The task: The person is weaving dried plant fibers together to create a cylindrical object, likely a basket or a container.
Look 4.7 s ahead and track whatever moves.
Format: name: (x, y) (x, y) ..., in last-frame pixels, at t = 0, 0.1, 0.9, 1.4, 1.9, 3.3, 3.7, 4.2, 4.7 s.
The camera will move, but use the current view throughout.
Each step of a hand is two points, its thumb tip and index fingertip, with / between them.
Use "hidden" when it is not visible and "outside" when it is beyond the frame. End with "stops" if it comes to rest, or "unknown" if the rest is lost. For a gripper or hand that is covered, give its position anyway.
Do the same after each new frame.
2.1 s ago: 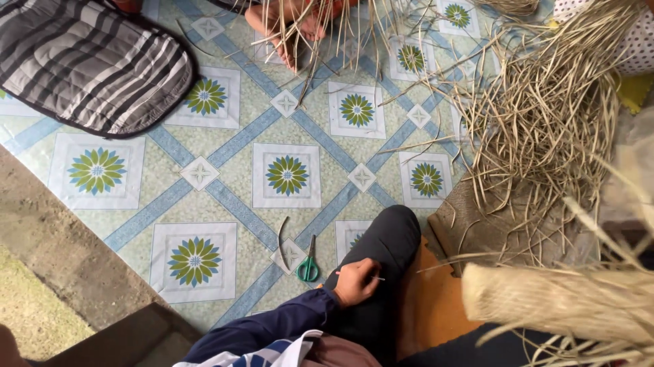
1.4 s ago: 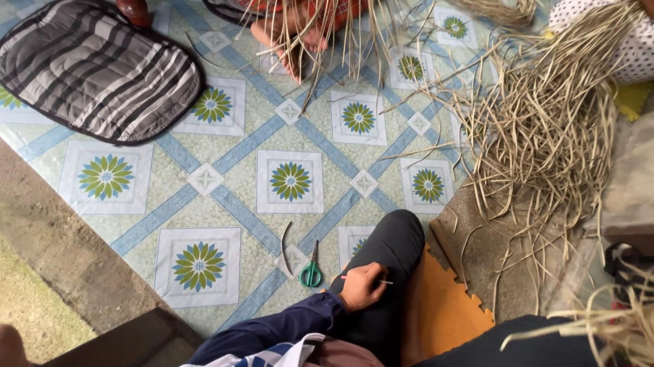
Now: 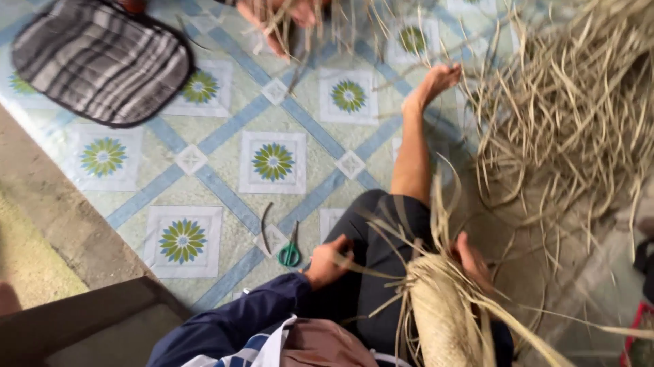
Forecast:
woven straw basket: (446, 311) (438, 299) (386, 298) (386, 301) (382, 305) (380, 311) (377, 312) (373, 316) (367, 318)
left hand: (350, 254)/(347, 249) (346, 233)/(348, 235) (383, 292)/(387, 256) (398, 256)/(394, 256) (402, 273)/(396, 277) (392, 277)/(401, 279) (393, 280)/(401, 281) (390, 282)/(397, 283) (387, 279)/(392, 279)
right hand: (452, 108)/(440, 109) (456, 210)/(432, 227) (417, 271)/(422, 266) (407, 271)/(409, 264) (412, 272)/(415, 263) (408, 281)/(411, 274) (405, 283)/(403, 277) (398, 288)/(394, 281) (396, 289)/(391, 281)

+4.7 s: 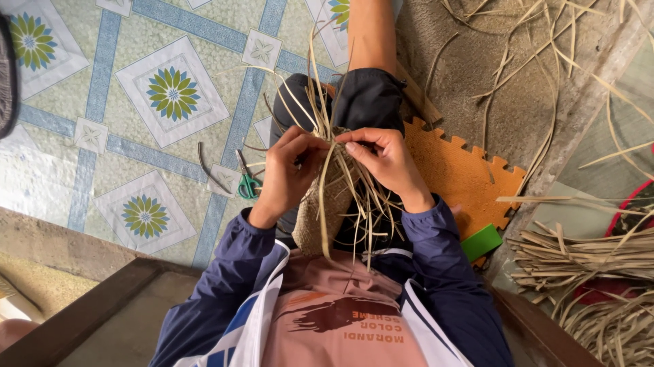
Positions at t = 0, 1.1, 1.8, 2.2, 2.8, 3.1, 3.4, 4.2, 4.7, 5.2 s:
left hand: (324, 148)/(328, 146) (343, 157)/(344, 154) (330, 129)/(339, 122) (342, 144)/(340, 135) (315, 139)/(319, 136) (319, 144)/(326, 139) (320, 148)/(330, 143) (317, 151)/(333, 145) (319, 156)/(336, 149) (318, 158)/(335, 151)
right hand: (348, 149)/(339, 142) (407, 15)/outside (366, 115)/(355, 109) (351, 133)/(347, 136) (355, 121)/(351, 122) (356, 120)/(355, 121) (363, 128)/(361, 129) (368, 135)/(366, 134) (365, 134)/(364, 137) (362, 133)/(366, 138)

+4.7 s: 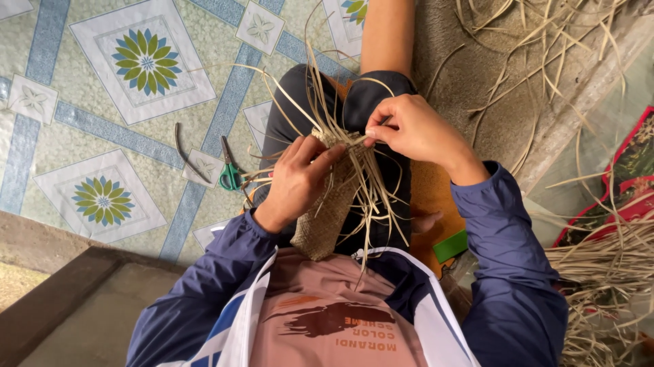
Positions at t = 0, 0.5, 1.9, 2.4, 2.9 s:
left hand: (328, 153)/(345, 148) (326, 155)/(344, 150) (307, 199)/(302, 199) (297, 203)/(292, 205) (259, 207)/(256, 211)
right hand: (373, 134)/(371, 137) (370, 132)/(373, 138) (358, 148)/(364, 136) (350, 149)/(362, 125) (359, 155)/(358, 142)

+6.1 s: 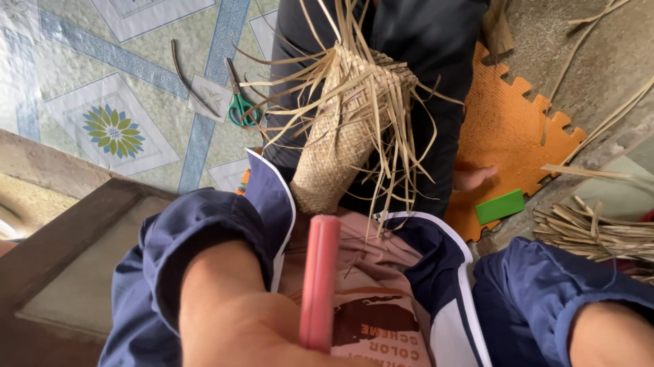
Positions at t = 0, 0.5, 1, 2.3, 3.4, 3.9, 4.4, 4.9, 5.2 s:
woven straw basket: (342, 131) (342, 131) (342, 131) (327, 150) (325, 163) (314, 167) (260, 207) stops
pink-handled weaving tool: hidden hidden (190, 228) hidden (211, 159) (222, 150) (234, 141) (234, 141) hidden
long dried fiber strip: hidden hidden hidden hidden (495, 34) (497, 28) (287, 172) (313, 65) (347, 58)

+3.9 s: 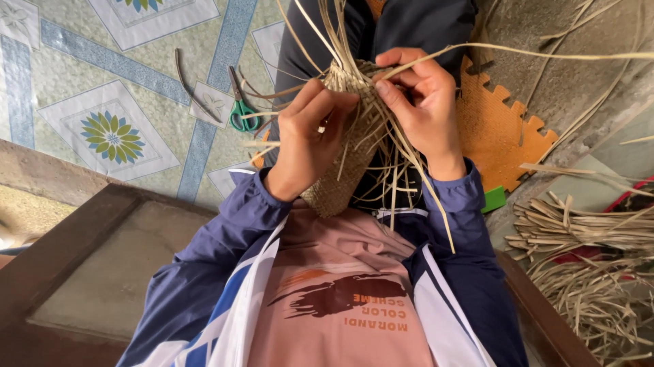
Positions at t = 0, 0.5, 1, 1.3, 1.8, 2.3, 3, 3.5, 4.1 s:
woven straw basket: (343, 148) (339, 157) (339, 157) (339, 157) (330, 162) (339, 153) (357, 150) stops
long dried fiber strip: (480, 47) (316, 153) (347, 66) (381, 61) (391, 86) (410, 78) (421, 86) (424, 87) (425, 93)
left hand: (345, 108)/(353, 103) (388, 109)/(379, 84) (278, 66)/(286, 49) (328, 73)/(318, 55) (338, 93)/(332, 85) (355, 98)/(358, 93) (355, 97)/(375, 94) stops
right hand: (374, 88)/(380, 60) (369, 81)/(367, 45) (416, 49)/(410, 23) (409, 85)/(448, 11) (392, 83)/(396, 91) (422, 84)/(427, 83) (426, 86)/(427, 88) (411, 89)/(410, 85) (411, 93)/(419, 97)

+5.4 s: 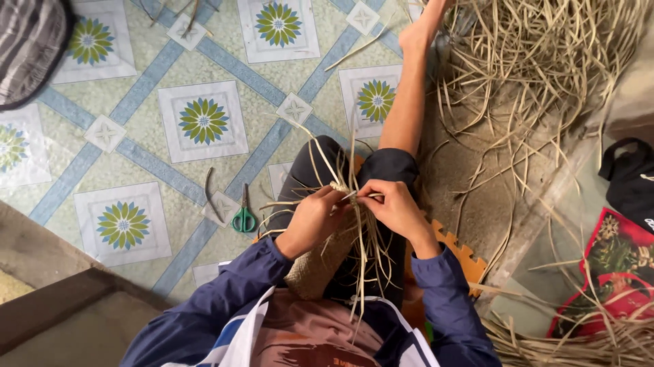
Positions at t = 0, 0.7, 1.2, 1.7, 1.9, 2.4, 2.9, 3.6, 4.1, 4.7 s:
woven straw basket: (322, 253) (340, 262) (390, 269) (431, 292) (413, 267) (344, 225) (321, 232) (331, 229) stops
left hand: (350, 209)/(345, 201) (365, 237)/(361, 233) (387, 269)/(399, 270) (404, 298)/(425, 300) (393, 261)/(412, 246) (351, 205)/(354, 194) (341, 200)/(330, 202) (344, 196)/(337, 201) (339, 193)/(340, 201) (325, 194)/(332, 177)
right hand: (361, 201)/(358, 198) (379, 234)/(384, 231) (416, 257)/(429, 257) (449, 303)/(471, 320) (440, 258)/(450, 263) (369, 191)/(378, 186) (338, 194)/(339, 193) (343, 189)/(342, 182) (341, 206)/(333, 188) (354, 206)/(346, 186)

